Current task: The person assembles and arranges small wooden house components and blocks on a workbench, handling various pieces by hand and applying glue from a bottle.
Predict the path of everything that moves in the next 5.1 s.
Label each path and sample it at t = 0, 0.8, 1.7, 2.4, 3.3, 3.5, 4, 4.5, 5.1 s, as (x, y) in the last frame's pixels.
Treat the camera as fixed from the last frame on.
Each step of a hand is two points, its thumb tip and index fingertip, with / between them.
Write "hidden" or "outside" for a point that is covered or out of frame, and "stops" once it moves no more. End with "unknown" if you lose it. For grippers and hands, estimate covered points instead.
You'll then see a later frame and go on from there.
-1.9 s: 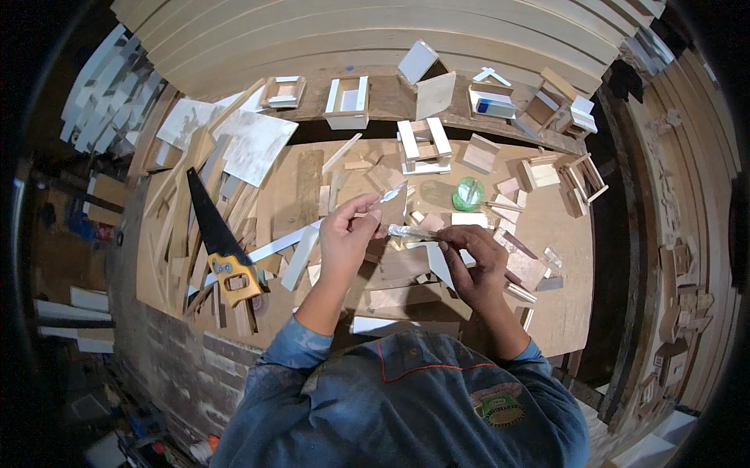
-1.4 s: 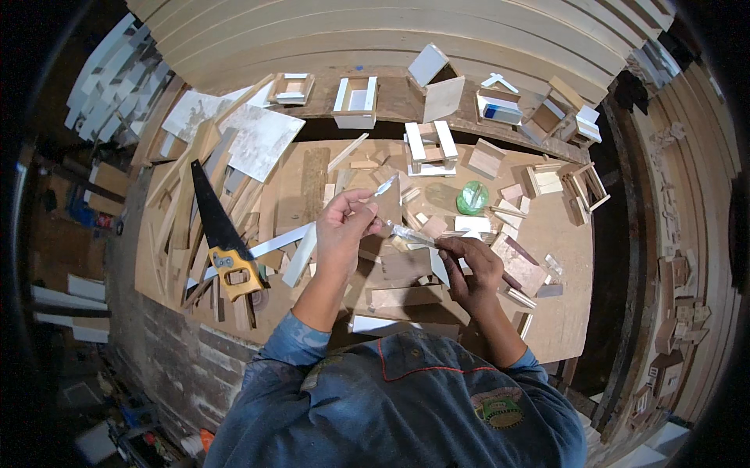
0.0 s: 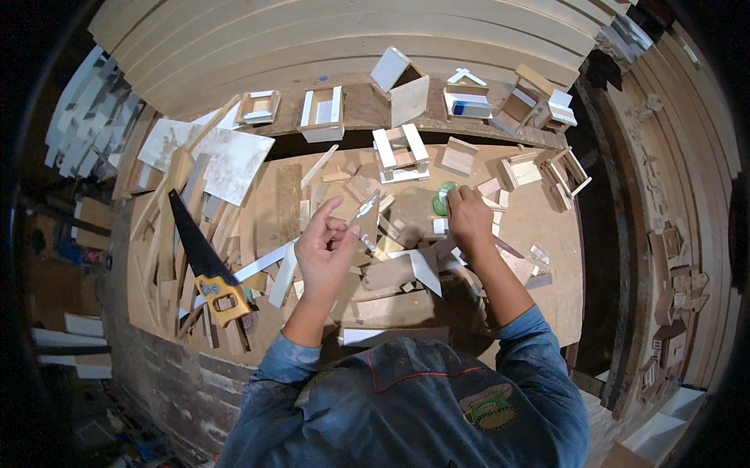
thin wooden glue stick: (451, 193) (455, 196) (407, 231) (401, 227) (459, 202) (458, 196) (455, 189) (459, 200) (410, 230)
left hand: (354, 231)/(337, 199) (350, 227)/(339, 202) (350, 225)/(356, 206) (353, 224)/(360, 207) (349, 227)/(350, 212) stops
right hand: (453, 204)/(454, 200) (466, 196)/(468, 195) (429, 238)/(424, 228) (421, 240)/(415, 231) (474, 209)/(471, 205) (464, 198)/(467, 195) (458, 189)/(462, 189) (480, 198)/(475, 195) (437, 237)/(436, 229)

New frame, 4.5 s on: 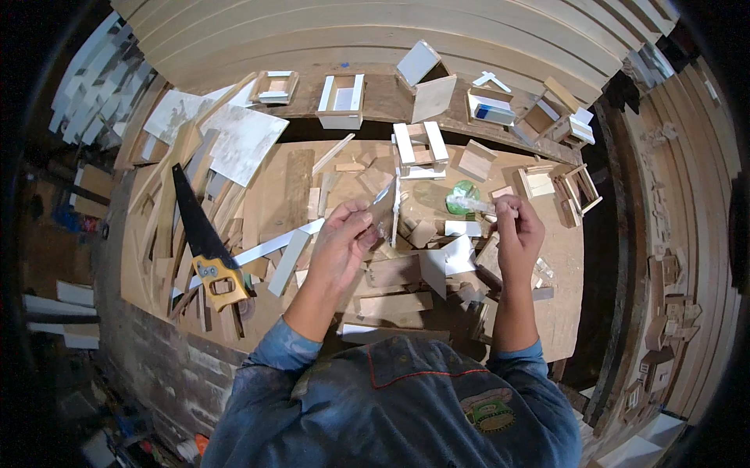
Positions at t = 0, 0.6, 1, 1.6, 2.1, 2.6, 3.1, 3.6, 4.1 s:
triangular plywood piece: (387, 208) (387, 209) (391, 217) (383, 207) (368, 202) (368, 200) (372, 202) (373, 210) (379, 215)
thin wooden glue stick: (477, 206) (427, 231) (432, 236) (468, 192) (466, 192) (450, 206) (411, 222) (408, 232) (413, 239)
right hand: (498, 206)/(494, 202) (453, 241)/(453, 233) (458, 245)/(457, 235) (479, 197)/(479, 192) (473, 192)/(474, 189) (476, 217)/(475, 211) (432, 238)/(433, 228) (430, 244)/(428, 233) (435, 244)/(435, 236)

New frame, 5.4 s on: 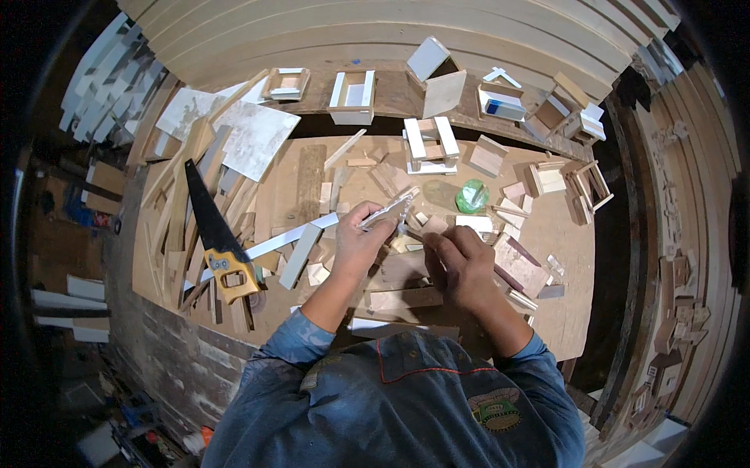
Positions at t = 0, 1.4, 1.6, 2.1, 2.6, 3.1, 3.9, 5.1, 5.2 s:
triangular plywood piece: (391, 208) (392, 206) (390, 207) (391, 208) (385, 208) (388, 209) (386, 213) (438, 166) (460, 114)
thin wooden glue stick: (416, 235) (414, 233) (407, 231) (408, 232) (416, 229) (417, 232) (488, 193) (479, 194) (479, 194)
left hand: (391, 221)/(387, 219) (388, 212)/(386, 211) (389, 214)/(386, 216) (390, 215)/(385, 216) (377, 207)/(382, 205) (380, 207)/(385, 205) (379, 212)/(381, 210) (382, 200)/(399, 208) (378, 198)/(392, 207)
right hand: (432, 250)/(428, 240) (431, 250)/(428, 235) (421, 262)/(416, 237) (416, 266)/(410, 242) (435, 241)/(434, 229) (437, 248)/(435, 236) (501, 205)/(500, 196) (453, 167)/(457, 157) (469, 125)/(473, 115)

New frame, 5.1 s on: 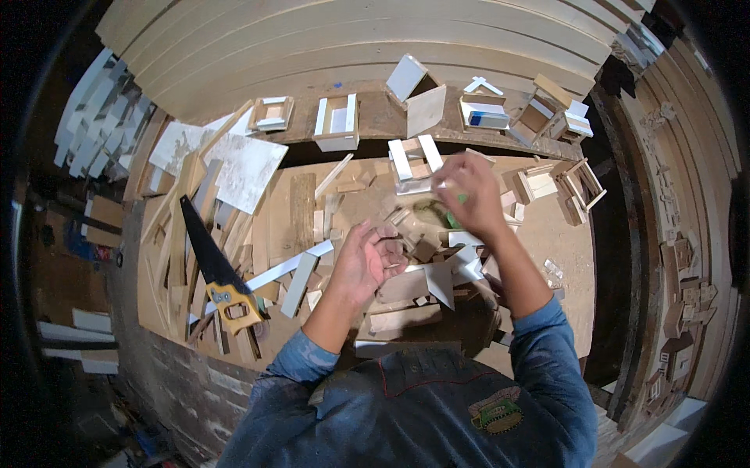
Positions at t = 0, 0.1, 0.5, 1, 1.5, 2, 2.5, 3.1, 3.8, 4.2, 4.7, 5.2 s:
triangular plywood piece: (424, 187) (442, 131) (427, 89) stops
left hand: (372, 225)/(390, 232) (369, 224)/(384, 231) (363, 201)/(366, 197) (380, 132)/(376, 126) (404, 82)/(392, 51) (417, 97)/(428, 66) stops
right hand: (440, 186)/(442, 176) (452, 142)/(455, 131) (444, 90)/(441, 81) (438, 90)/(437, 81) (436, 90)/(435, 82) (437, 91)/(438, 85) stops

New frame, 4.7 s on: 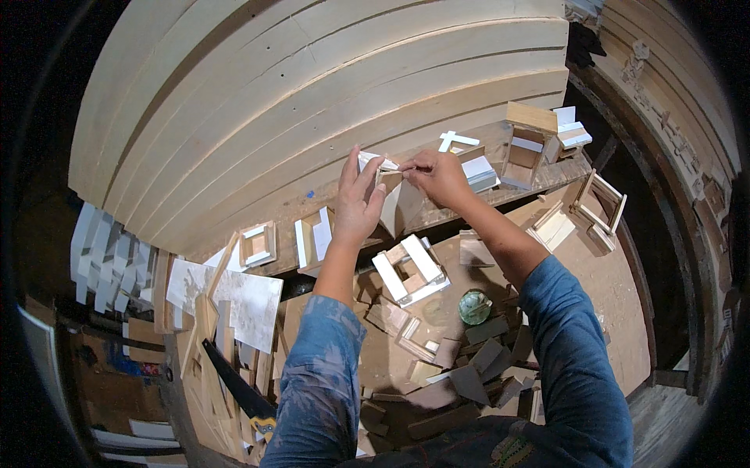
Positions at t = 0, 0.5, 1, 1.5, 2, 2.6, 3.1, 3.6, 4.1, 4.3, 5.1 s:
small wooden house with white pitched roof: (395, 197) (395, 197) (395, 197) (395, 197) (382, 188) (374, 185) (369, 185) (378, 182) stops
left hand: (377, 189)/(379, 159) (372, 189)/(378, 157) (373, 191)/(380, 159) (360, 193)/(341, 150) (343, 203)/(337, 185) (350, 225)/(346, 205) (360, 238)/(356, 213) (373, 242)/(368, 214) (377, 248)/(367, 212) (379, 249)/(370, 213) (390, 237)/(375, 208)
right hand: (406, 177)/(404, 169) (409, 175)/(406, 168) (411, 177)/(408, 172) (428, 161)/(415, 151) (428, 199)/(431, 164) (413, 174)/(424, 163) (401, 173)/(420, 152) (394, 216)/(424, 151) (398, 215)/(421, 149) stops

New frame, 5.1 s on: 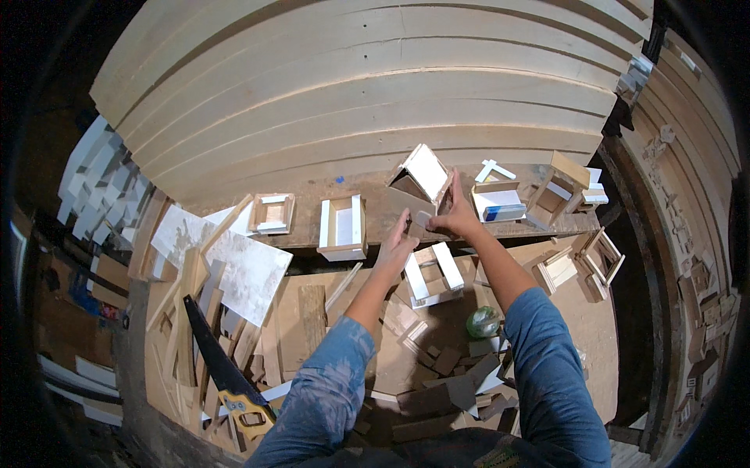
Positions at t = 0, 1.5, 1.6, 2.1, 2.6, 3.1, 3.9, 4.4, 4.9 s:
small wooden house with white pitched roof: (418, 187) (418, 188) (415, 189) (418, 187) (413, 187) (417, 183) (400, 188) (417, 182) (415, 184)
left hand: (416, 240)/(406, 209) (419, 233)/(416, 216) (413, 231)/(411, 215) (407, 220)/(402, 197) (396, 215)/(371, 192) (406, 211)/(392, 194) (364, 190)/(377, 187) (394, 218)/(395, 205) (402, 229)/(397, 211)
right hand: (430, 224)/(457, 168) (437, 219)/(455, 172) (440, 221)/(456, 179) (431, 230)/(450, 227) (439, 227)/(447, 224) (442, 214)/(444, 186) (438, 234)/(424, 207) (440, 220)/(433, 195) (436, 214)/(434, 183)

